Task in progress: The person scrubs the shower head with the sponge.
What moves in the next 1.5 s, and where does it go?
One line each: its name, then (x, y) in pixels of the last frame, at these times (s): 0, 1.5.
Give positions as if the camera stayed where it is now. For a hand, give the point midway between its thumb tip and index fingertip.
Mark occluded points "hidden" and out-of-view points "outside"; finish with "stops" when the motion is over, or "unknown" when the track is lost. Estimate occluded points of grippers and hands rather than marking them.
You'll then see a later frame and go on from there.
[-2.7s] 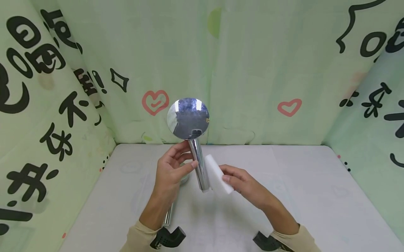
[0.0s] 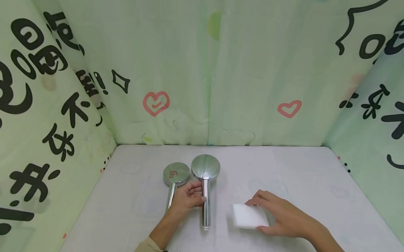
chrome shower head: (206, 183) (209, 192)

